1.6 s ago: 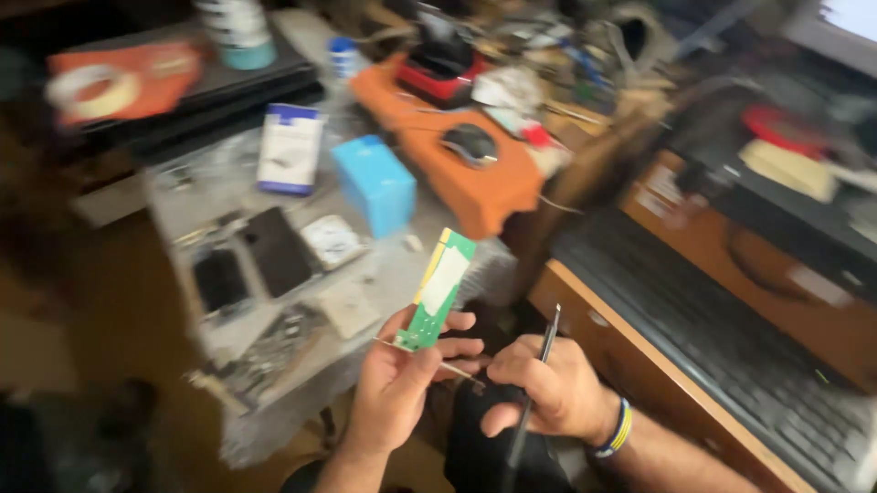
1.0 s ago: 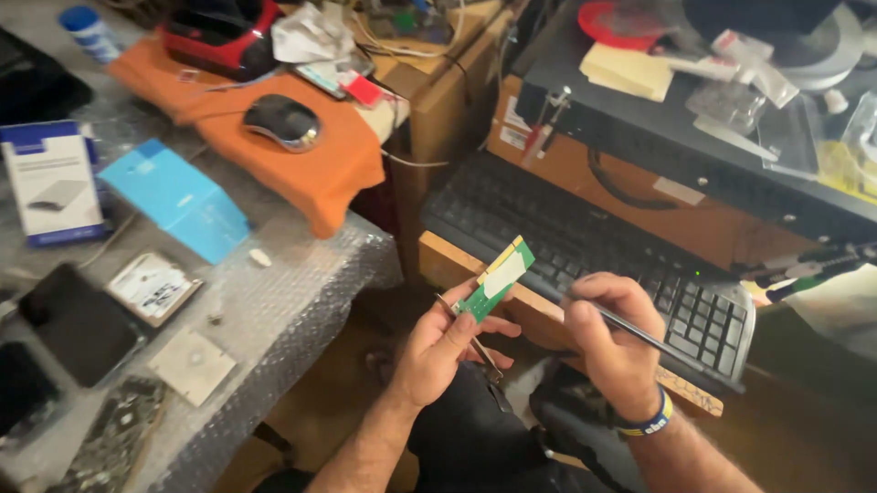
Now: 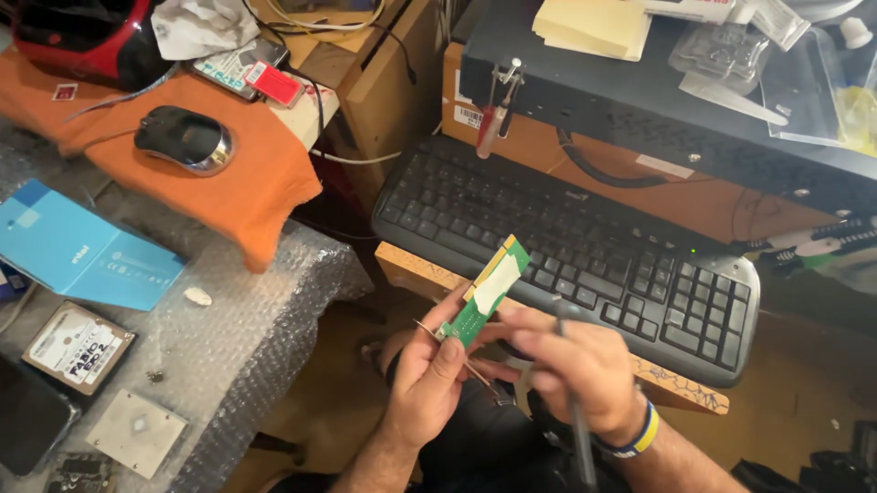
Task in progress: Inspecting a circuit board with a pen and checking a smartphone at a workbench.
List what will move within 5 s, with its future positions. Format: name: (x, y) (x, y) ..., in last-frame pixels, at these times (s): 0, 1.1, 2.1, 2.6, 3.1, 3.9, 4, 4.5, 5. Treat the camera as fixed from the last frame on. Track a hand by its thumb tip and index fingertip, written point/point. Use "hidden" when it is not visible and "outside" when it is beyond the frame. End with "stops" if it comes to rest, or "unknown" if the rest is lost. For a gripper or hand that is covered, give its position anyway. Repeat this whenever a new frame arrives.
green circuit board with metal bracket: (484, 294) (515, 310) (508, 318) (518, 314) (522, 311) (515, 306) (516, 311) (515, 318) (518, 321)
black pen: (573, 397) (590, 371) (609, 370) (581, 367) (570, 367) (571, 378) (578, 375) (594, 365) (589, 365)
piece of white masking tape: (496, 283) (534, 294) (574, 289) (545, 295) (537, 295) (533, 294) (528, 300) (555, 289) (555, 289)
black pen cap: (585, 466) (599, 465) (584, 451) (561, 451) (553, 450) (572, 444) (575, 456) (587, 453) (577, 449)
left hand: (454, 343)/(471, 285) (495, 362)/(505, 298) (474, 366)/(492, 309) (497, 370)/(509, 303) (499, 369)/(506, 303) (483, 360)/(499, 300) (481, 366)/(504, 305) (483, 377)/(500, 310) (488, 380)/(505, 313)
right hand: (543, 379)/(521, 337) (550, 317)/(556, 322) (594, 310)/(593, 323) (555, 317)/(564, 324) (543, 319)/(547, 322) (545, 354)/(534, 338) (550, 339)/(540, 323) (566, 313)/(565, 302) (558, 311)/(564, 301)

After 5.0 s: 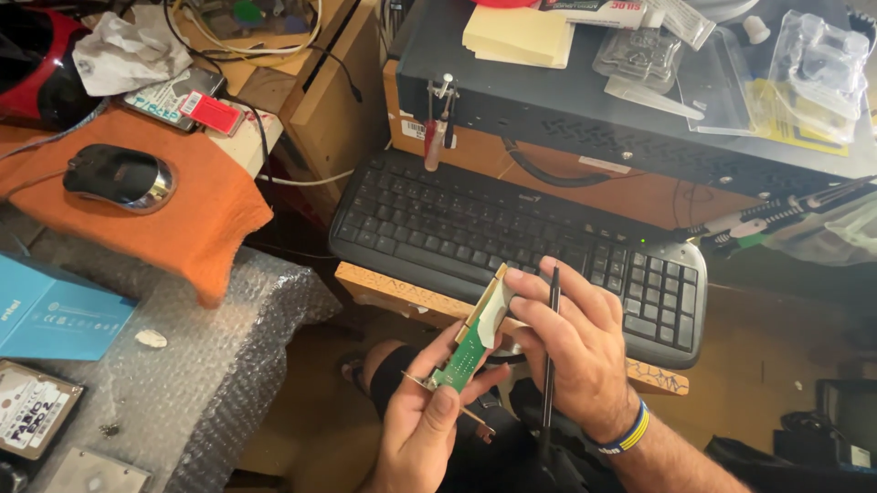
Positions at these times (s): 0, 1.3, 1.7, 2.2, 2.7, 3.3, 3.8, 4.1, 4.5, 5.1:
green circuit board with metal bracket: (476, 331) (490, 309) (491, 314) stops
black pen: (550, 367) (641, 387) (623, 381) (615, 381) (612, 380) (615, 377) (622, 377) (624, 377) (630, 374) (621, 368)
black pen cap: (544, 452) (733, 437) (712, 428) (703, 430) (699, 429) (704, 423) (711, 424) (713, 422) (720, 421) (710, 416)
left hand: (449, 395)/(465, 324) (455, 346)/(479, 309) (456, 346)/(481, 312) (457, 349)/(482, 314) (459, 350)/(484, 314) (459, 350)/(482, 315) (457, 351)/(481, 316) stops
right hand: (516, 316)/(520, 306) (548, 342)/(550, 329) (530, 336)/(542, 328) (525, 338)/(537, 332) (524, 338)/(534, 329) (524, 334)/(534, 330) (529, 334)/(539, 331) (531, 333)/(541, 330) (535, 332)/(547, 325) (533, 325)/(539, 323)

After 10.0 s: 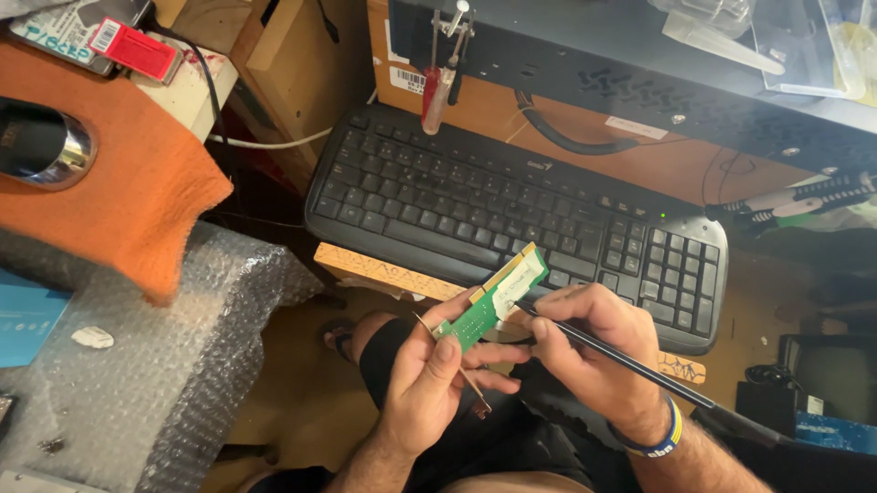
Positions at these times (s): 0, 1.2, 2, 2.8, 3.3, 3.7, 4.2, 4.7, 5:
green circuit board with metal bracket: (493, 299) (491, 299) (442, 272) (446, 275) stops
black pen: (644, 371) (644, 363) (597, 338) (601, 338) stops
black pen cap: (748, 426) (744, 420) (696, 395) stops
left hand: (454, 341)/(477, 295) (452, 341)/(473, 295) (398, 313)/(430, 271) (399, 321)/(431, 272) stops
right hand: (538, 321)/(549, 318) (540, 312)/(550, 310) (505, 292)/(511, 286) (506, 285)/(517, 288) (507, 283)/(518, 288) (509, 283)/(522, 288) (503, 284)/(514, 287) stops

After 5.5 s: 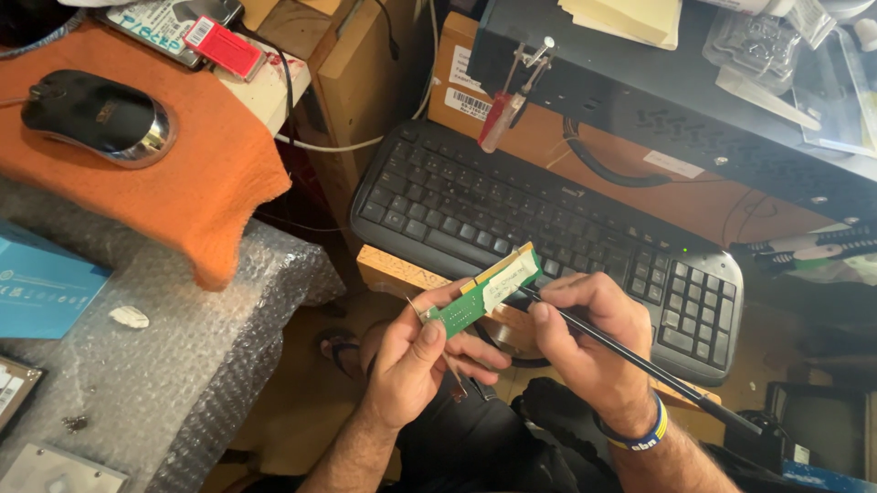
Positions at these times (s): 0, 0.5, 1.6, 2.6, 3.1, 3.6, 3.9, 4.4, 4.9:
green circuit board with metal bracket: (484, 290) (484, 290) (483, 291) (485, 290) (484, 291) (483, 291) (482, 290) (455, 294) outside
black pen: (640, 360) (639, 358) (642, 354) (644, 354) (647, 350) (648, 346) (648, 344) (639, 365) (469, 435)
black pen cap: (733, 416) (732, 415) (739, 409) (741, 409) (743, 403) (745, 400) (743, 399) (705, 447) hidden
left hand: (439, 326)/(469, 288) (438, 327)/(468, 289) (439, 326)/(469, 288) (441, 326)/(471, 288) (439, 326)/(472, 286) (439, 325)/(470, 286) (439, 325)/(470, 286) (408, 341)/(435, 294) outside
right hand: (539, 302)/(552, 308) (541, 301)/(551, 306) (541, 298)/(556, 305) (544, 296)/(560, 303) (549, 295)/(559, 300) (551, 293)/(559, 299) (552, 291)/(558, 296) (587, 307)/(594, 299) (431, 458)/(413, 423)

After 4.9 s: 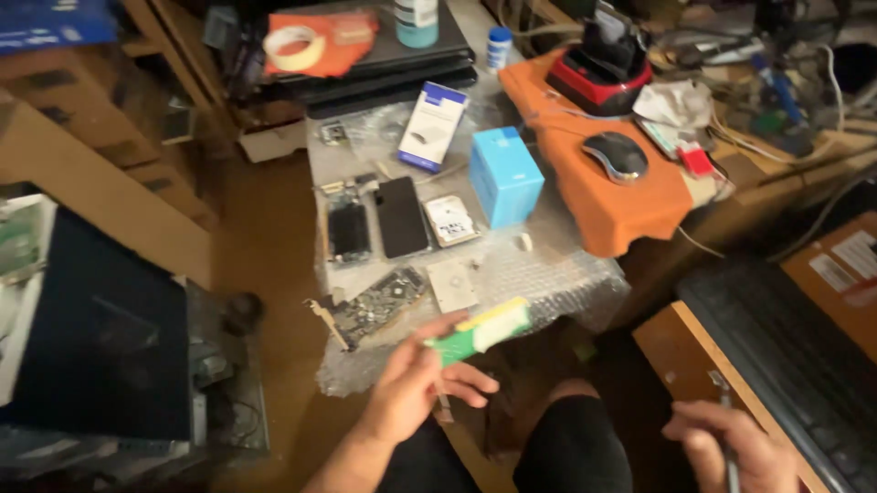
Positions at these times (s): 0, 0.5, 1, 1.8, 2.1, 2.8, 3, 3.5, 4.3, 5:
green circuit board with metal bracket: (478, 333) (467, 135) (511, 145) (513, 153) (518, 175) (535, 256) (532, 255) (536, 264) stops
black pen: (728, 441) (658, 418) (671, 413) (673, 435) (687, 448) (673, 431) (668, 431) (620, 358) (644, 388) (629, 402)
black pen cap: hidden hidden hidden hidden hidden hidden hidden (589, 397) (518, 392) (533, 399)
left hand: (435, 352)/(463, 319) (430, 124)/(451, 132) (470, 106)/(478, 142) (482, 159)/(481, 144) (492, 179)/(467, 137) (513, 263)/(490, 237) (525, 264)/(486, 238) (601, 386)/(593, 399) (525, 399)/(530, 393) (537, 404)/(539, 402)
right hand: (693, 427)/(676, 408) (619, 429)/(614, 403) (636, 428)/(625, 410) (636, 444)/(620, 409) (644, 440)/(631, 407) (621, 388)/(611, 368) (613, 385)/(602, 365) (606, 322)/(631, 319) (602, 375)/(611, 395) (562, 395)/(575, 405)

